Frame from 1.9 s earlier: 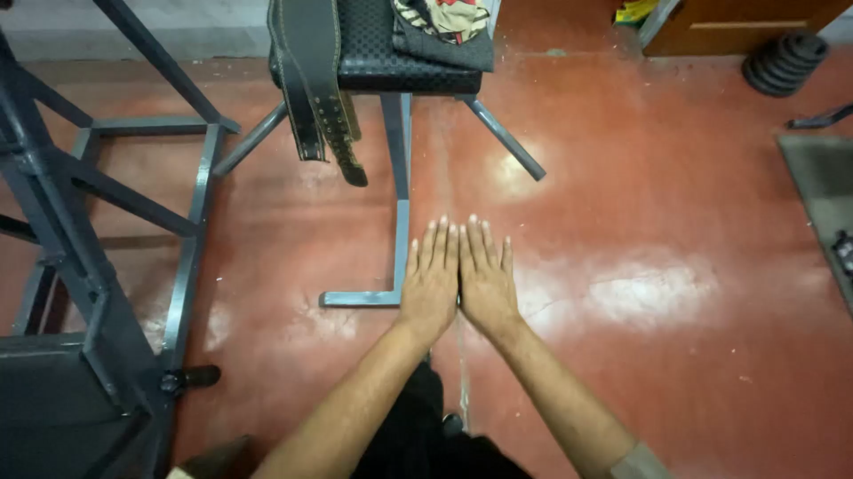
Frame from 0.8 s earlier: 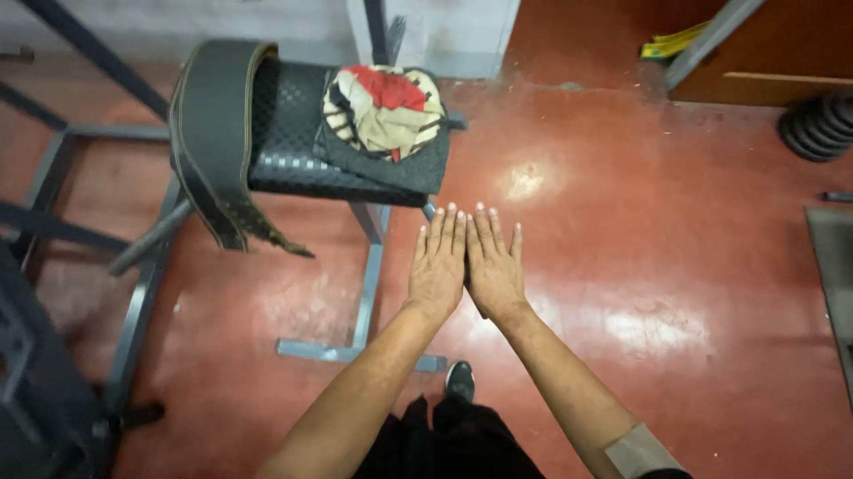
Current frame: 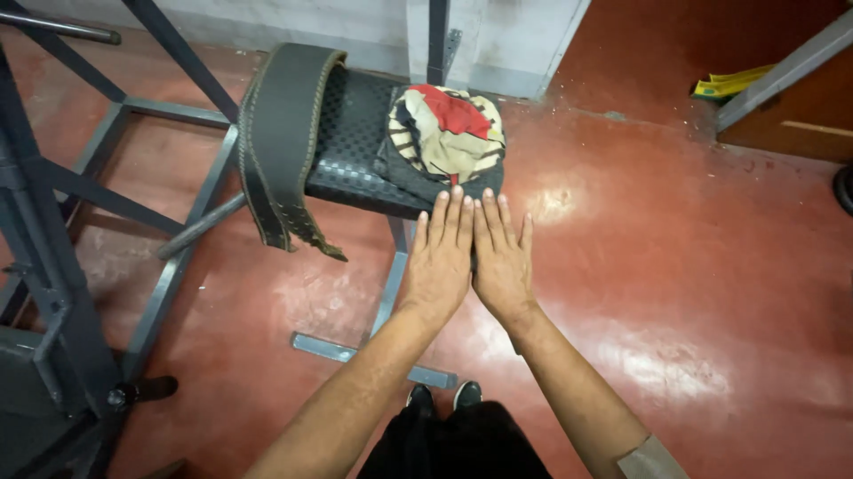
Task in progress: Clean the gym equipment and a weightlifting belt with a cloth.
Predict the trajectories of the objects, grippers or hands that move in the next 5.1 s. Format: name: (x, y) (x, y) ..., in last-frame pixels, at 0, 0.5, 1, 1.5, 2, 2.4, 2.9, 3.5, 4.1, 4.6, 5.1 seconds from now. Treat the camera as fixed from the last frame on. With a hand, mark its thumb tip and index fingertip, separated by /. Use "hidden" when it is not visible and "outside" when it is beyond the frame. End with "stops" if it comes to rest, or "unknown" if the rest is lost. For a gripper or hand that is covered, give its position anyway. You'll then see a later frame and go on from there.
red and cream patterned cloth with dark gray cloth: (444, 140) (444, 140) (432, 134) (432, 133) (443, 142) (443, 180) (496, 201) (669, 159) (716, 96) (660, 5) outside
gray-brown cleaning rag: hidden hidden (463, 213) (465, 212) (465, 227) (473, 291) (517, 329) (669, 281) (711, 217) (672, 123) (647, 49)
left hand: (463, 248)/(465, 199) (424, 202)/(417, 156) (418, 204)/(418, 161) (422, 205)/(419, 164) (422, 209)/(423, 160) (447, 248)/(454, 195) (492, 265)/(492, 217) (629, 222)/(633, 177) (676, 166)/(682, 123) (639, 82)/(637, 39) (601, 24)/outside
right hand: (481, 247)/(478, 203) (445, 220)/(433, 161) (443, 161)/(456, 117) (440, 158)/(477, 112) (448, 171)/(464, 148) (460, 215)/(481, 164) (506, 241)/(508, 195) (653, 197)/(656, 156) (698, 139)/(706, 102) (654, 56)/(654, 17) outside

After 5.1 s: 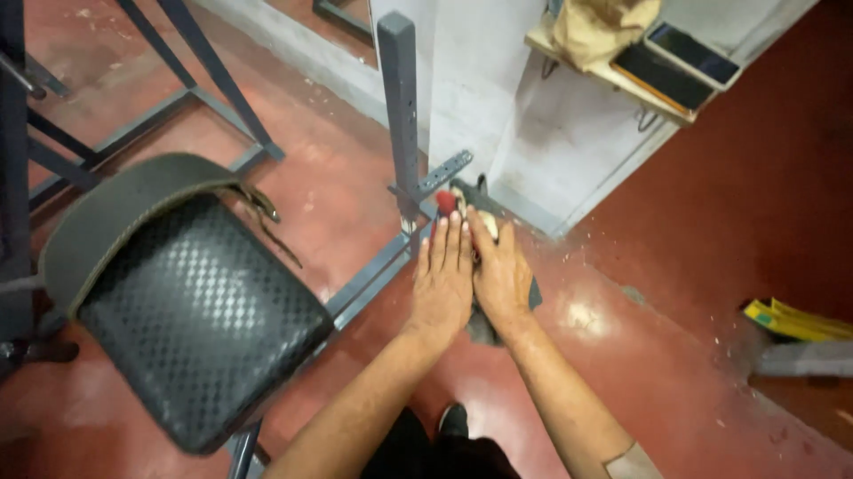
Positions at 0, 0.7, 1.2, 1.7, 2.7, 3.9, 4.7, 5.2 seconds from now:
red and cream patterned cloth with dark gray cloth: (469, 208) (478, 123) (481, 94) (467, 97) (460, 143) (441, 178) (440, 178) (436, 171)
gray-brown cleaning rag: (482, 330) (477, 198) (487, 153) (456, 150) (464, 185) (460, 220) stops
left hand: (463, 270)/(462, 225) (468, 184)/(470, 144) (468, 156)/(470, 114) (439, 156)/(440, 110) (447, 182)/(452, 144) (441, 208)/(436, 179) stops
right hand: (483, 251)/(470, 209) (482, 161)/(478, 123) (482, 129)/(478, 92) (468, 129)/(465, 86) (463, 158)/(462, 137) (448, 177)/(455, 165) (447, 171)/(465, 167) (444, 166)/(447, 163)

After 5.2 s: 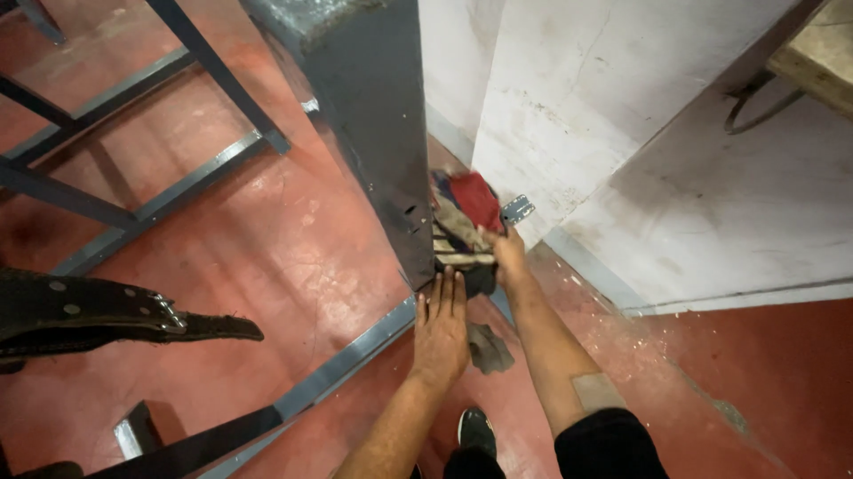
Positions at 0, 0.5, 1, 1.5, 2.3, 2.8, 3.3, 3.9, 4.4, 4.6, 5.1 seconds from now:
red and cream patterned cloth with dark gray cloth: (467, 229) (468, 243) (459, 247) stops
gray-brown cleaning rag: (489, 349) (489, 349) (481, 379) (417, 469) outside outside outside outside outside outside outside
left hand: (456, 327)/(455, 276) (455, 327)/(454, 277) (462, 328)/(460, 277) (353, 434)/(326, 353) outside outside outside outside outside outside outside
right hand: (480, 228)/(484, 220) (488, 228)/(519, 225) (471, 283)/(464, 266) (401, 379)/(385, 362) outside outside outside outside outside outside outside

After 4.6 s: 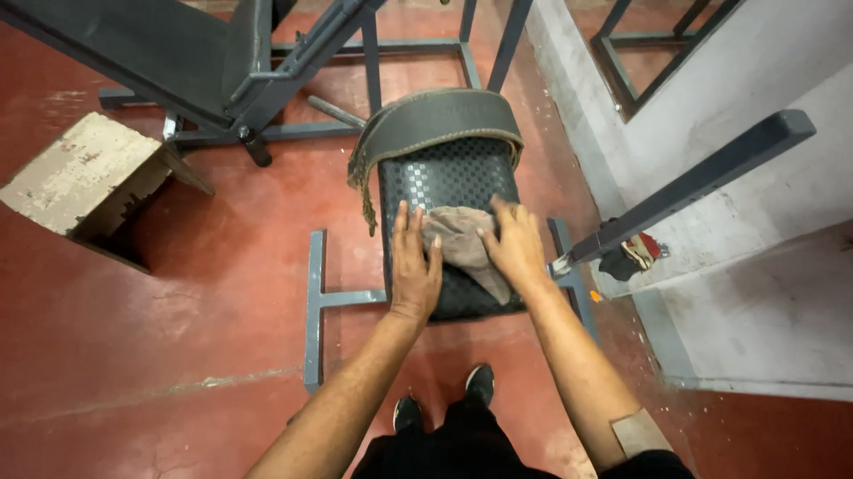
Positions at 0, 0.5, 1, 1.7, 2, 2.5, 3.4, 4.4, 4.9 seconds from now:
gray-brown cleaning rag: (467, 242) (479, 217) (470, 211) (464, 207) (475, 227) (475, 203) (454, 229) (424, 260) (420, 275)
left hand: (436, 241)/(417, 208) (439, 238)/(419, 206) (441, 244)/(432, 216) (444, 240)/(427, 209) (447, 242)/(429, 211) (452, 246)/(431, 212) (461, 252)/(446, 219) (445, 261)/(410, 223) (436, 276)/(400, 248)
right hand: (483, 229)/(495, 199) (495, 189)/(491, 175) (477, 214)/(477, 181) (435, 223)/(438, 191) (455, 251)/(456, 216) (453, 211)/(458, 180) (485, 188)/(479, 164) (450, 207)/(446, 183) (452, 207)/(447, 185)

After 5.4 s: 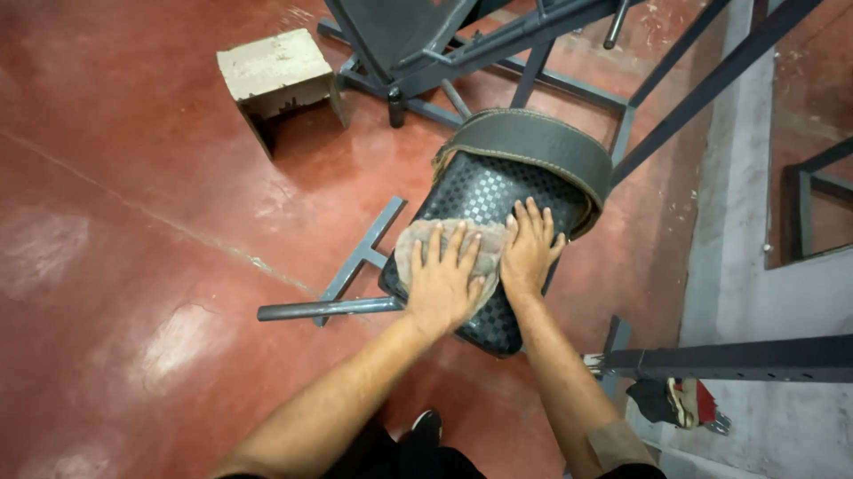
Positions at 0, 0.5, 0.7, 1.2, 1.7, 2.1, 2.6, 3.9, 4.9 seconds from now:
gray-brown cleaning rag: (450, 259) (441, 229) (434, 264) (455, 256) (459, 259) (450, 299) (452, 292) (408, 300) (328, 311)
left hand: (481, 281)/(475, 235) (447, 234)/(421, 203) (445, 277)/(420, 238) (476, 265)/(473, 223) (476, 277)/(480, 241) (453, 332)/(471, 297) (445, 309)/(473, 285) (396, 305)/(406, 282) (320, 310)/(319, 290)
right hand: (510, 223)/(517, 205) (516, 221)/(519, 205) (515, 219)/(519, 205) (506, 225)/(516, 204) (489, 275)/(493, 245) (503, 283)/(510, 257) (511, 272)/(516, 250) (512, 268)/(514, 248) (367, 329)/(355, 287)

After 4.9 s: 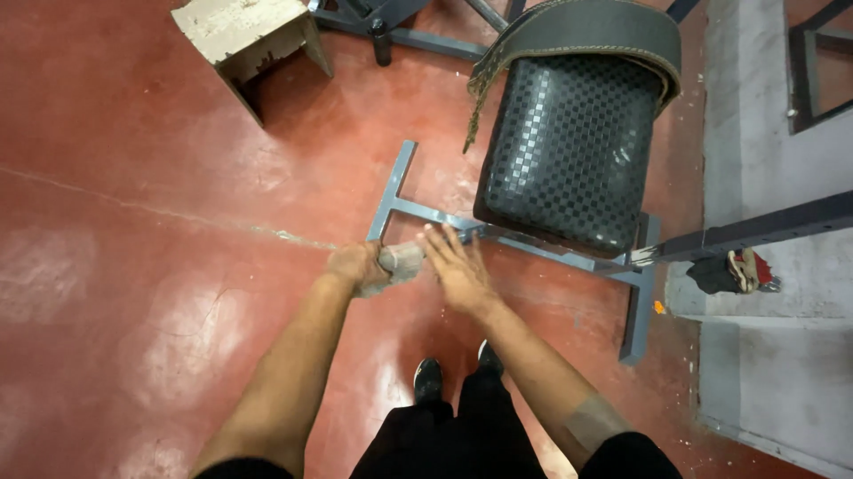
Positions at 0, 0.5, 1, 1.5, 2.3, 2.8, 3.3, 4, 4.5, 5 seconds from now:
gray-brown cleaning rag: (392, 266) (396, 258) (462, 178) (533, 161) (595, 49) (574, 23) (576, 21) (571, 38) (646, 25) (617, 83)
dark leather weightlifting belt: (589, 29) (589, 29) (589, 29) (589, 29) (589, 29) (589, 29) (589, 29) (609, 73) (595, 108) (599, 102)
left hand: (385, 267)/(376, 247) (430, 262)/(433, 242) (488, 189)/(469, 173) (583, 197)/(591, 139) (594, 63)/(581, 29) (581, 37)/(580, 9) (573, 37)/(571, 11) (575, 58)/(578, 28) (661, 68)/(660, 7) (584, 84)/(570, 43)
right hand: (441, 275)/(421, 235) (443, 265)/(446, 220) (525, 205)/(529, 172) (569, 171)/(582, 140) (621, 86)/(652, 42) (601, 99)/(635, 54) (612, 104)/(647, 58) (610, 82)/(651, 39) (651, 94)/(677, 67) (586, 114)/(591, 89)

